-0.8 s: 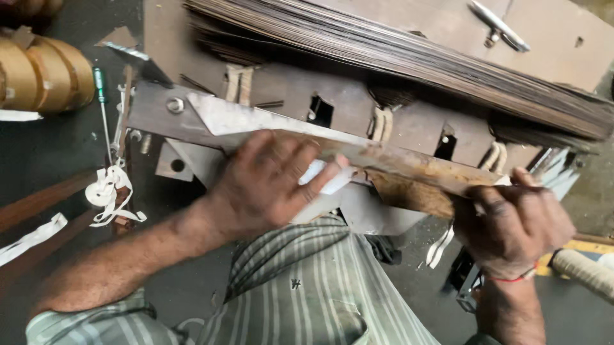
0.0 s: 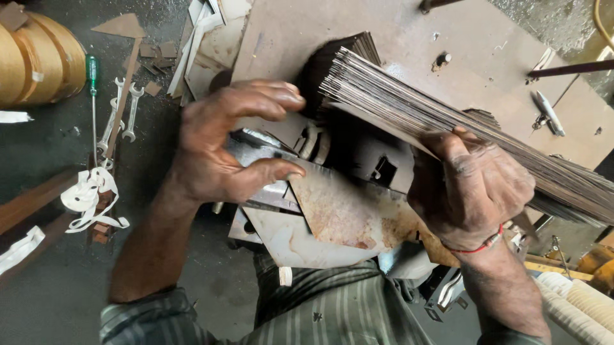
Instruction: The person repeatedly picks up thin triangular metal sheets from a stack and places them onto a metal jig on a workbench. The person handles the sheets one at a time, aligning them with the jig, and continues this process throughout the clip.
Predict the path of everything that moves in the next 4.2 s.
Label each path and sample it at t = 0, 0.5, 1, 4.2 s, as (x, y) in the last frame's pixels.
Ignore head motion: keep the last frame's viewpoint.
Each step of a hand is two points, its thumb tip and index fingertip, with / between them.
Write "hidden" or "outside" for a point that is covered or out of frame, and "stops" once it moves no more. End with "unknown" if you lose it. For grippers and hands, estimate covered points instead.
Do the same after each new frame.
long rusty mitred metal sheet: (436, 158) (412, 152) (403, 153) hidden
left hand: (304, 174)/(284, 103) (291, 196)/(304, 116) (294, 187)/(298, 125) (351, 171)/(361, 150)
right hand: (434, 146)/(438, 129) (435, 147)/(424, 126) (419, 151)/(410, 134) (531, 207)/(538, 208)

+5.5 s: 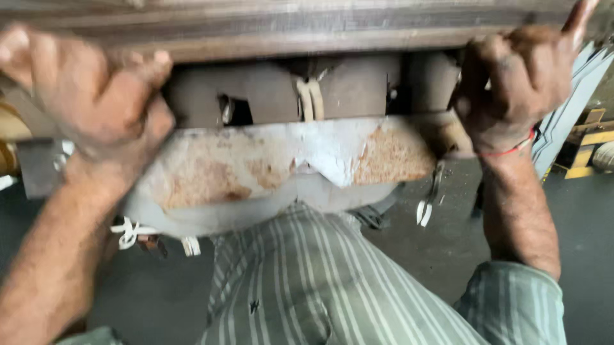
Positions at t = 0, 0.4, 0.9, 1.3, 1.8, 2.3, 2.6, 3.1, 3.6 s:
long rusty mitred metal sheet: (302, 149) (298, 148) (318, 168) (310, 134) (350, 95) (512, 27) (567, 2) (600, 3) outside
left hand: (145, 83)/(153, 78) (281, 189)/(270, 113) (249, 162)/(244, 168) (231, 129)/(243, 124) (396, 120)/(425, 90) (486, 52)/(521, 30) (535, 40)/(591, 8) (575, 38)/outside (594, 46)/outside
right hand: (470, 60)/(475, 48) (325, 187)/(323, 121) (502, 179)/(514, 163) (525, 173)/(533, 168) (507, 125)/(535, 119) (513, 57)/(543, 54) (514, 63)/(535, 63) (521, 64)/(540, 60) (523, 61)/(548, 50)

